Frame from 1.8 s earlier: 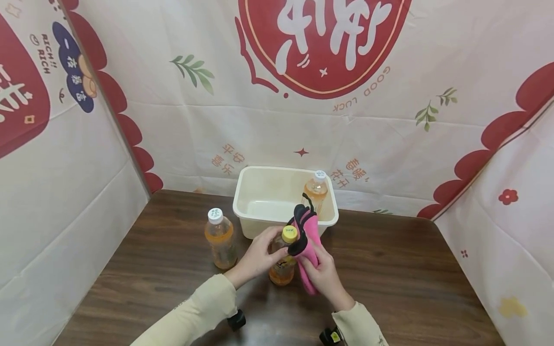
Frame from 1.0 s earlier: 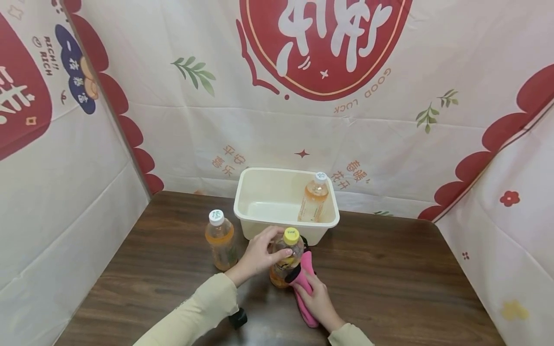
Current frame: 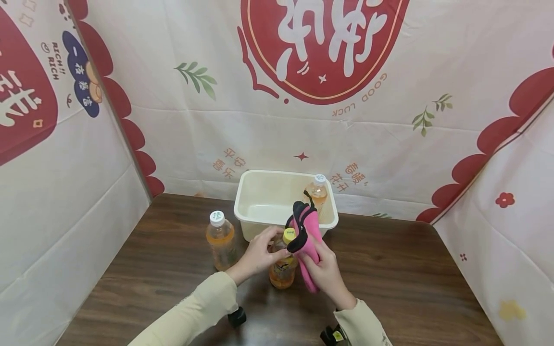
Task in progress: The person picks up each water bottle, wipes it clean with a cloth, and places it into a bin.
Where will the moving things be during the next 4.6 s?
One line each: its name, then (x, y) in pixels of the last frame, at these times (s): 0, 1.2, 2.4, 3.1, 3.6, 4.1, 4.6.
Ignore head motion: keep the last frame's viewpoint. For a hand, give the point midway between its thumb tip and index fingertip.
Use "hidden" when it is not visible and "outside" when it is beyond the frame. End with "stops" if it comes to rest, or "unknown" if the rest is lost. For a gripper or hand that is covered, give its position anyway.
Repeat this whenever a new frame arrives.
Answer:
pink cloth with black trim: (306, 238) (304, 279) (307, 242) (305, 276) (304, 281) (312, 284) (321, 253)
right hand: (309, 244) (303, 276) (310, 247) (304, 275) (305, 279) (314, 280) (325, 259)

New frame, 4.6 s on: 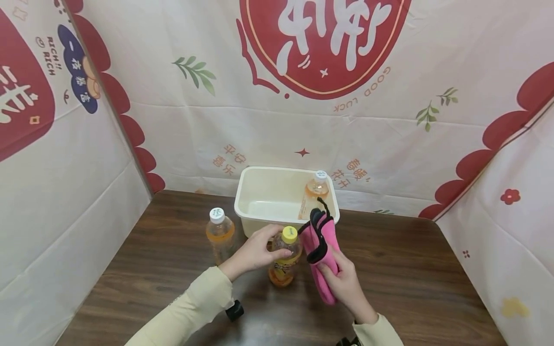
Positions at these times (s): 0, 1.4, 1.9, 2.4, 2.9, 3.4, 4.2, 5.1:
pink cloth with black trim: (322, 250) (305, 278) (307, 239) (308, 248) (304, 276) (305, 275) (306, 241) (303, 281)
right hand: (326, 256) (305, 276) (309, 248) (309, 253) (303, 276) (304, 276) (308, 247) (303, 280)

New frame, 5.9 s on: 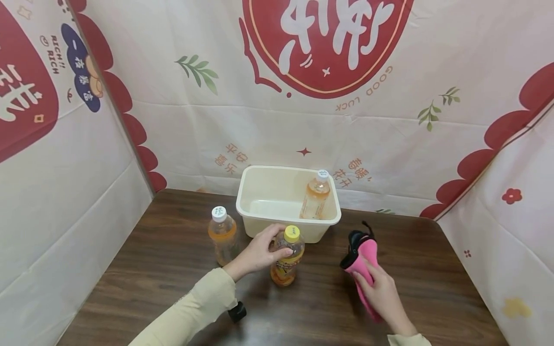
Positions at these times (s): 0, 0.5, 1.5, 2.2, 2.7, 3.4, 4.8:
yellow-capped plastic bottle: (287, 257) (288, 257) (287, 257) (287, 257) (287, 256) (288, 253) (293, 178)
pink cloth with black trim: (363, 266) (350, 280) (354, 277) stops
left hand: (301, 241) (301, 241) (301, 241) (302, 241) (301, 241) (304, 233) (304, 149)
right hand: (363, 268) (341, 280) (352, 266) (353, 235) (341, 221) stops

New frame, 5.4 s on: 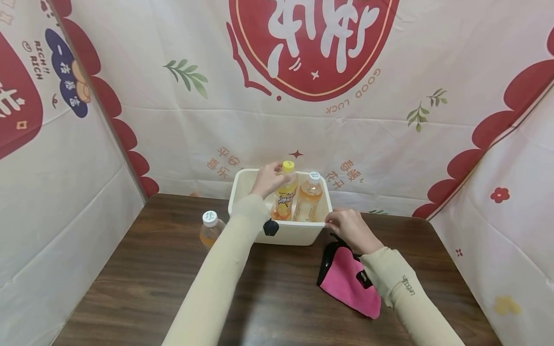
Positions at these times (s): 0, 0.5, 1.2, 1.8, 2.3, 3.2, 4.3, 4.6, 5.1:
white-capped plastic bottle: (211, 234) (211, 234) (211, 234) (211, 234) (211, 234) (211, 234) (208, 244) stops
left hand: (297, 170) (296, 178) (294, 180) (294, 175) (291, 177) (206, 222) (220, 226) stops

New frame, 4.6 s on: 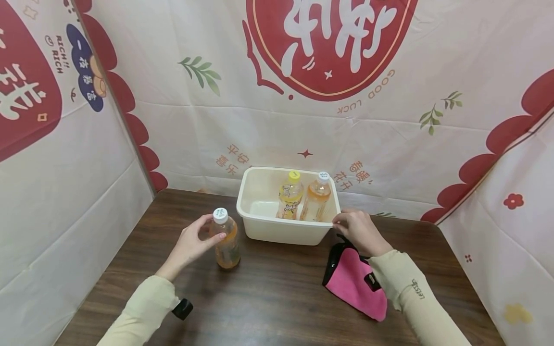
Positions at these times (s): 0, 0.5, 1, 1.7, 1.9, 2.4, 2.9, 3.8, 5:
pink cloth with black trim: (354, 282) (354, 282) (354, 282) (355, 280) (355, 280) (355, 280) (355, 278) (355, 272) (276, 244)
right hand: (341, 225) (343, 226) (353, 272) (349, 287) (348, 288) (348, 286) (349, 281) (356, 271) (284, 249)

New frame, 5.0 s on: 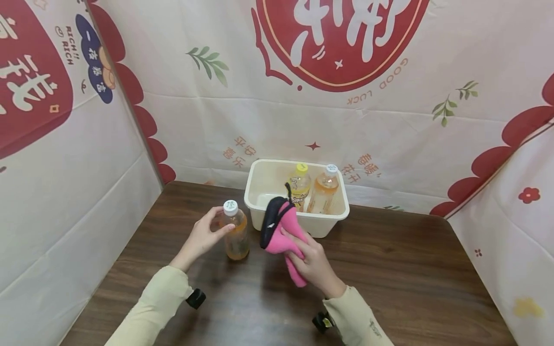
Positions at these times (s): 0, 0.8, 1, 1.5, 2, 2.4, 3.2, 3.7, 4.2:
pink cloth with black trim: (285, 235) (248, 224) (247, 225) (249, 244) (253, 256) (251, 251) (243, 223) (249, 241) (253, 255)
right hand: (292, 241) (255, 227) (254, 229) (256, 246) (256, 259) (257, 253) (249, 228) (256, 245) (257, 259)

